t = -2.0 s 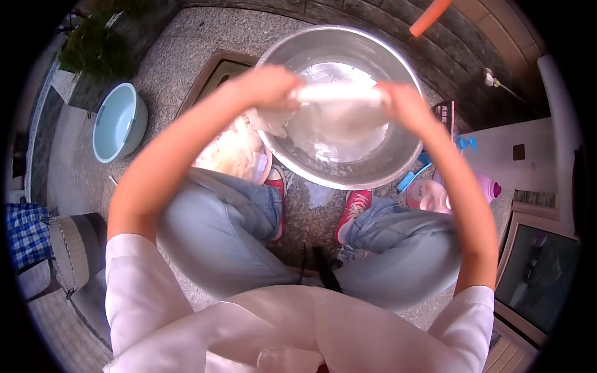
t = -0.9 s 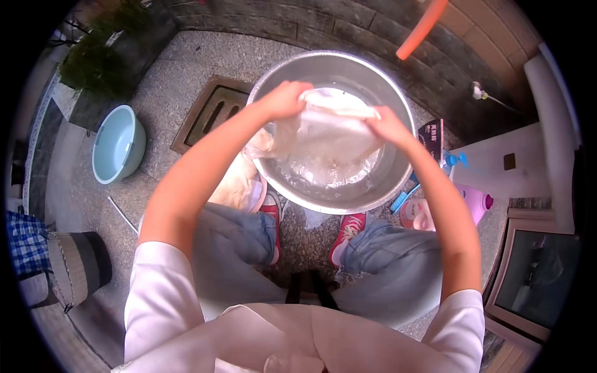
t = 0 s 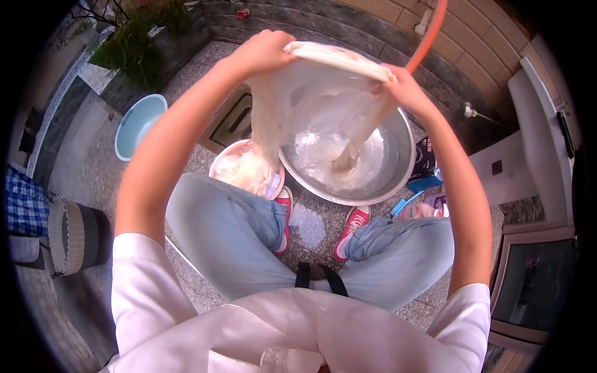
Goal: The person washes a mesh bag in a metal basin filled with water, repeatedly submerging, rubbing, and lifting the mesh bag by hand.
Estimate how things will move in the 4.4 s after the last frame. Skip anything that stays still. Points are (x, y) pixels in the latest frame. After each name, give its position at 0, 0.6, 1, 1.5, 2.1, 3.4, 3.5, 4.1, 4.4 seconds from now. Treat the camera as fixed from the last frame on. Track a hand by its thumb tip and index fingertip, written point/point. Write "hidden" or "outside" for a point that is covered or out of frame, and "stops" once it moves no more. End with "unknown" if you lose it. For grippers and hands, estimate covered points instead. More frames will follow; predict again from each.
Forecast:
white translucent mesh bag: (322, 89) (331, 130) (329, 139) (326, 163) (331, 159) (295, 145) (296, 159) (312, 145) (303, 140)
left hand: (295, 56)/(293, 47) (317, 124)/(315, 119) (291, 133)/(296, 127) (304, 173)/(304, 170) (314, 143)/(316, 141) (252, 141)/(251, 131) (263, 163)/(265, 140) (309, 118)/(313, 115) (307, 123)/(317, 116)
right hand: (380, 82)/(367, 77) (374, 117)/(370, 107) (362, 133)/(366, 124) (335, 182)/(333, 176) (356, 155)/(351, 150) (333, 146)/(331, 137) (315, 160)/(311, 152) (323, 184)/(327, 173) (311, 156)/(315, 153)

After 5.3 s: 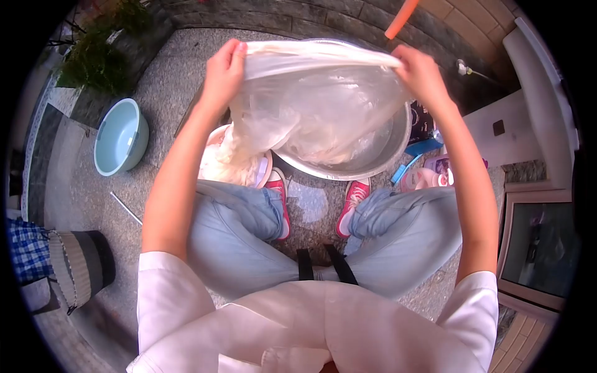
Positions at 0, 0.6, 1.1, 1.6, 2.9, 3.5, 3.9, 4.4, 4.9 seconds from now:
white translucent mesh bag: (315, 98) (315, 134) (311, 142) (304, 122) (326, 128) (311, 143) (316, 136) (330, 102) (338, 103)
left hand: (246, 46)/(245, 54) (309, 139)/(309, 121) (295, 142)/(293, 139) (296, 77)/(299, 83) (313, 129)/(316, 97) (292, 135)/(290, 131) (301, 127)/(297, 122) (297, 64)/(300, 66) (317, 80)/(316, 67)
right hand: (394, 63)/(396, 57) (318, 142)/(320, 137) (318, 150)/(317, 145) (329, 129)/(331, 121) (329, 107)/(329, 106) (319, 135)/(321, 126) (329, 115)/(328, 115) (376, 74)/(372, 75) (379, 72)/(382, 66)

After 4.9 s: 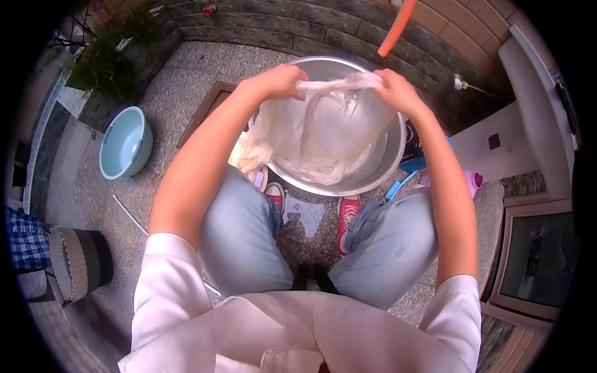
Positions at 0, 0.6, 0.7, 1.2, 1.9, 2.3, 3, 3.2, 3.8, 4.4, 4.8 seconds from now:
white translucent mesh bag: (326, 121) (327, 121) (329, 122) (316, 142) (317, 152) (330, 117) (326, 119) (322, 119) (326, 118) (312, 159) (310, 161)
left hand: (307, 99)/(306, 86) (306, 96)/(301, 90) (299, 102)/(294, 97) (291, 130)/(310, 115) (289, 142)/(294, 142) (295, 91)/(300, 88) (306, 83)/(306, 82) (308, 104)/(305, 88) (304, 97)/(301, 91) (291, 155)/(292, 153) (290, 159)/(290, 154)
right hand: (366, 90)/(371, 84) (371, 99)/(370, 101) (377, 96)/(373, 99) (341, 130)/(343, 128) (334, 144)/(331, 138) (371, 101)/(373, 95) (364, 110)/(369, 105) (366, 98)/(363, 105) (366, 106)/(365, 107) (328, 152)/(324, 148) (321, 164)/(322, 164)

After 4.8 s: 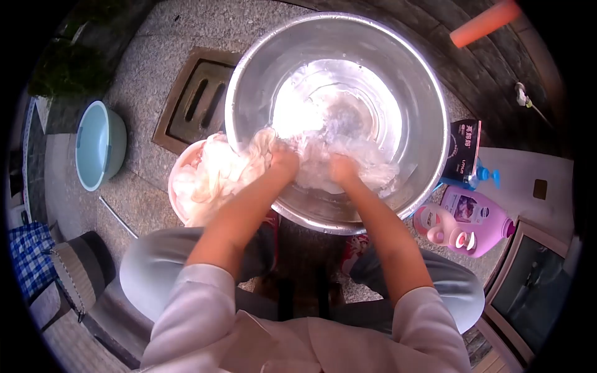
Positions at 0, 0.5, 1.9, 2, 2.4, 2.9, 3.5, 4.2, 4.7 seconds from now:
white translucent mesh bag: (317, 163) (333, 176) (347, 168) (347, 172) (353, 174) (350, 184) (323, 185) (324, 160) (338, 169)
left hand: (290, 164)/(290, 153) (294, 162)/(284, 137) (253, 98)/(251, 81) (263, 107)/(257, 86) (284, 145)/(277, 130) (301, 143)/(286, 125) (275, 179)/(281, 169) (303, 188)/(301, 176) (274, 149)/(277, 116)
right hand: (331, 166)/(332, 164) (387, 173)/(394, 156) (493, 137)/(493, 121) (485, 143)/(492, 122) (461, 154)/(451, 133) (422, 183)/(421, 169) (371, 216)/(373, 202) (321, 195)/(317, 180) (418, 156)/(424, 137)

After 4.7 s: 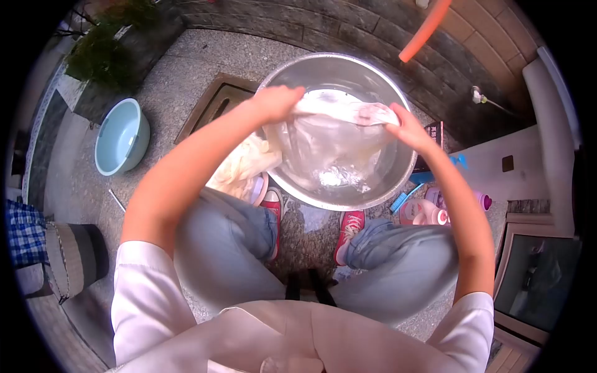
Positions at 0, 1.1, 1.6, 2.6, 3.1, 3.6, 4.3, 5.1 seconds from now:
white translucent mesh bag: (331, 135) (331, 127) (317, 116) (335, 122) (336, 124) (321, 113) (324, 165) (331, 110)
left hand: (292, 121)/(295, 102) (302, 84)/(300, 91) (331, 79)/(334, 83) (309, 97)/(300, 103) (315, 102)/(309, 96) (308, 102)/(306, 87) (309, 181)/(297, 175) (295, 89)/(288, 70)
right hand: (381, 124)/(385, 116) (396, 130)/(392, 123) (334, 140)/(345, 110) (402, 95)/(402, 85) (405, 115)/(404, 105) (368, 123)/(367, 114) (345, 185)/(344, 182) (414, 99)/(418, 83)

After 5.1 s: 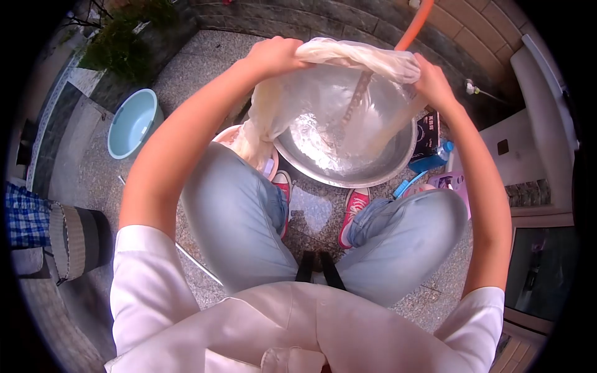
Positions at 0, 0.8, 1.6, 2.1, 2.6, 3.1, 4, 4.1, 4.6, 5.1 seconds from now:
white translucent mesh bag: (336, 84) (337, 86) (285, 113) (298, 129) (285, 135) (308, 131) (306, 116) (308, 116) (314, 121) (317, 122)
left hand: (307, 66)/(301, 53) (307, 79)/(302, 71) (220, 106)/(223, 100) (295, 130)/(306, 103) (275, 121)/(292, 107) (262, 137)/(263, 127) (304, 82)/(308, 84) (303, 94)/(309, 90) (316, 94)/(307, 95) (308, 76)/(307, 83)
right hand: (403, 73)/(406, 62) (398, 66)/(399, 61) (331, 106)/(326, 94) (296, 134)/(305, 101) (317, 142)/(317, 140) (341, 112)/(337, 104) (348, 101)/(340, 93) (347, 100)/(341, 87) (349, 125)/(342, 116) (360, 133)/(363, 109)

